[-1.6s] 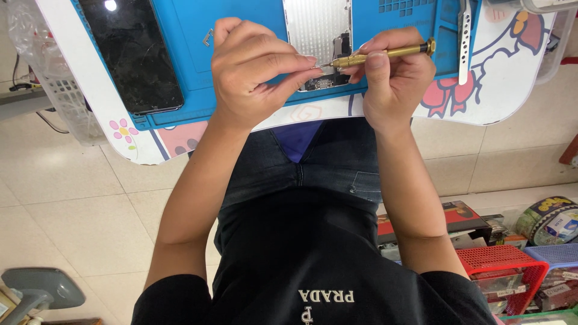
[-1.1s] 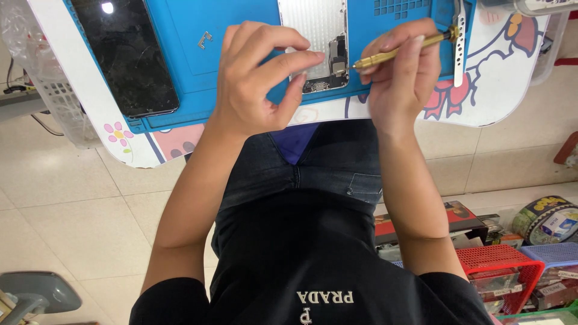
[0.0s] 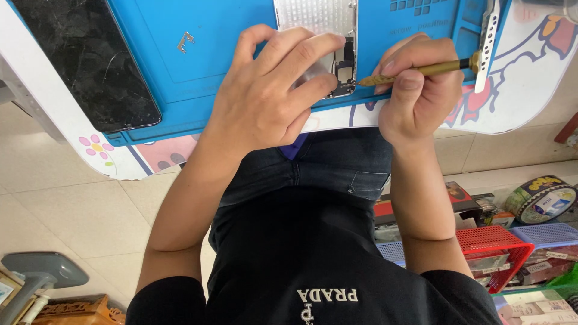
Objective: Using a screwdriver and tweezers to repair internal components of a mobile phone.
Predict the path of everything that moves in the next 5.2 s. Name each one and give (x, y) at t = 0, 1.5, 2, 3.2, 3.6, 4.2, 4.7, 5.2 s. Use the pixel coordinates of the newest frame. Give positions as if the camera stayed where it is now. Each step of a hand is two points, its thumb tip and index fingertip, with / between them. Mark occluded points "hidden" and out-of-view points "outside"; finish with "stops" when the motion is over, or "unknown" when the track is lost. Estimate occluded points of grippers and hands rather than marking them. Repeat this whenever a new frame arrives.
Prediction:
gold precision screwdriver: (414, 72) (377, 109) (345, 103) (357, 111) (360, 104) (377, 104) (415, 42) (399, 40)
left hand: (308, 97)/(321, 87) (298, 95)/(314, 87) (302, 93)/(311, 95) (301, 95)/(311, 99) (300, 97)/(314, 99) (301, 96)/(313, 99) (296, 86)/(311, 93) (295, 85)/(310, 90)
right hand: (410, 81)/(398, 62) (330, 106)/(352, 87) (345, 104)/(366, 109) (346, 113)/(361, 105) (352, 107)/(361, 107) (359, 103)/(371, 105) (424, 58)/(419, 41) (366, 107)/(346, 97)

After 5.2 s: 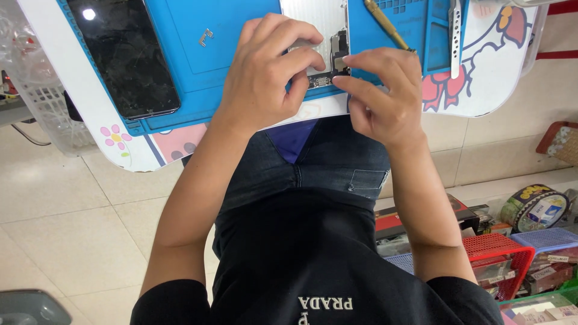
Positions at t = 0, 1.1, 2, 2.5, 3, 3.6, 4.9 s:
curved metal tweezers: (456, 36) (460, 13) (364, 69) (375, 64) (378, 62) (381, 66) (417, 36)
left hand: (295, 71)/(309, 73) (298, 75)/(312, 69) (299, 74)/(311, 67) (302, 85)/(315, 81) (310, 83)/(315, 78) (313, 83)/(316, 75) (301, 81)/(322, 65)
right hand: (358, 89)/(341, 78) (465, 55)/(468, 19) (356, 76)/(358, 67) (359, 75)/(358, 67) (359, 74)/(357, 65) (356, 75)/(356, 68) (393, 46)/(399, 23)

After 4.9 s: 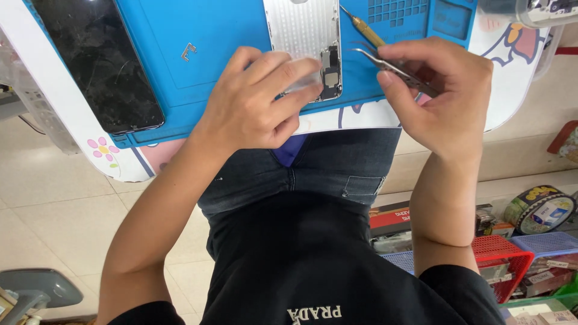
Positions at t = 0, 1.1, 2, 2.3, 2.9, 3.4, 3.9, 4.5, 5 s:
curved metal tweezers: (402, 75) (396, 0) (392, 8) (389, 1) (381, 18) (381, 21) (379, 18) (379, 17) (382, 58)
small metal bracket: (188, 51) (188, 51) (188, 51) (187, 52) (186, 56) (187, 51) (180, 55) (178, 49) (258, 92)
left hand: (289, 102)/(310, 88) (276, 75)/(300, 59) (280, 75)/(301, 73) (204, 68)/(208, 42) (179, 69)/(172, 68) (179, 62)/(173, 63) (180, 69)/(170, 76) (171, 60)/(171, 64) (271, 104)/(269, 109)
right hand: (384, 70)/(391, 47) (395, 20)/(402, 5) (413, 21)/(406, 24) (415, 15)/(411, 16) (417, 10)/(411, 13) (416, 17)/(408, 17) (417, 14)/(407, 15) (417, 13)/(408, 15) (368, 88)/(366, 88)

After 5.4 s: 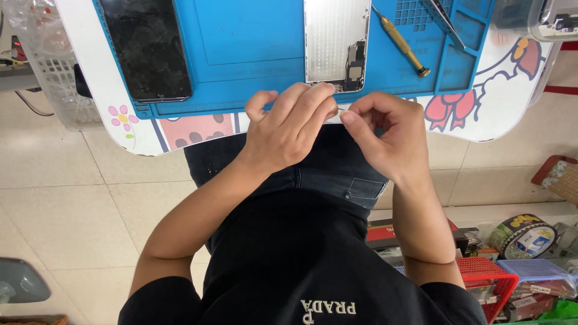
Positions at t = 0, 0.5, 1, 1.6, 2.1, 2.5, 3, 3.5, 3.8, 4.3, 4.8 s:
small metal bracket: (341, 110) (342, 88) (336, 84) (337, 79) (338, 80) (337, 83) (338, 82) (338, 81) (338, 82) (335, 83) (333, 89)
left hand: (324, 103)/(325, 100) (315, 100)/(327, 93) (309, 98)/(333, 78) (328, 82)/(319, 83) (330, 82)/(323, 81) (314, 89)/(325, 79) (302, 98)/(328, 83) (305, 98)/(326, 82) (306, 103)/(324, 81) (318, 107)/(330, 77) (324, 110)/(331, 83)
right hand: (348, 113)/(351, 117) (349, 90)/(352, 94) (344, 79)/(351, 80) (346, 77)/(352, 76) (346, 79)/(352, 78) (346, 84)/(352, 83) (348, 81)/(354, 82) (350, 96)/(348, 88) (346, 96)/(347, 87) (362, 92)/(364, 82) (415, 57)/(414, 46)

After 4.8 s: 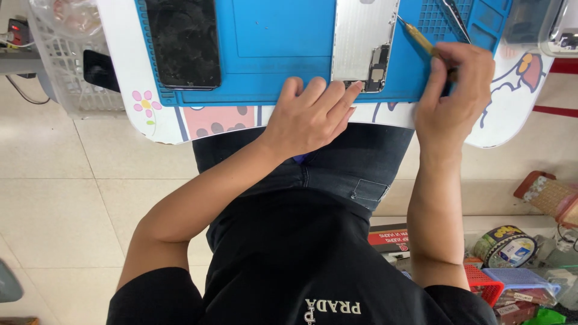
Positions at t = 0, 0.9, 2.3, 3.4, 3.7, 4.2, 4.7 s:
gold precision screwdriver: (425, 44) (408, 39) (400, 39) (403, 33) (410, 40) (420, 36) (418, 41)
left hand: (348, 106)/(359, 80) (346, 109)/(354, 84) (351, 49)/(349, 18) (351, 35)/(340, 35) (350, 33)/(340, 36) (348, 36)/(339, 40) (341, 40)/(341, 41)
right hand: (438, 61)/(440, 50) (435, 38)/(425, 37) (414, 32)/(400, 39) (408, 34)/(397, 43) (400, 42)/(399, 43) (411, 44)/(418, 39) (402, 49)/(411, 44)

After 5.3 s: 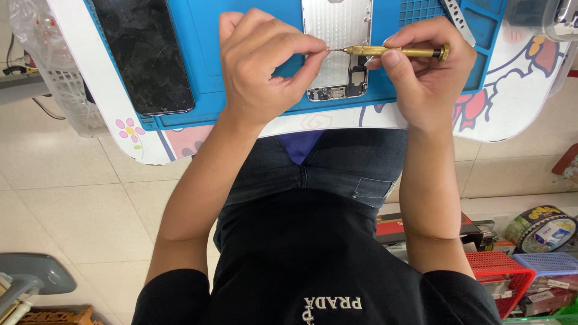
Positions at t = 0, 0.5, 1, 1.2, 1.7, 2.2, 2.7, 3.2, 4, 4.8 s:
gold precision screwdriver: (394, 51) (408, 59) (425, 70) (423, 79) (407, 88) (402, 92) (400, 97) (398, 99) (392, 102) (358, 101)
left hand: (319, 49)/(317, 53) (315, 57)/(324, 50) (318, 101)/(332, 86) (317, 103)/(335, 89) (318, 102)/(335, 85) (321, 107)/(337, 86) (317, 108)/(333, 89) (318, 109)/(334, 90) (319, 108)/(335, 90) (321, 112)/(330, 100)
right hand: (388, 49)/(399, 41) (399, 51)/(409, 48) (425, 61)/(414, 61) (395, 80)/(405, 72) (373, 84)/(381, 81) (368, 84)/(376, 82) (364, 85)/(373, 85) (362, 87)/(371, 86) (356, 91)/(367, 88) (362, 104)/(384, 103)

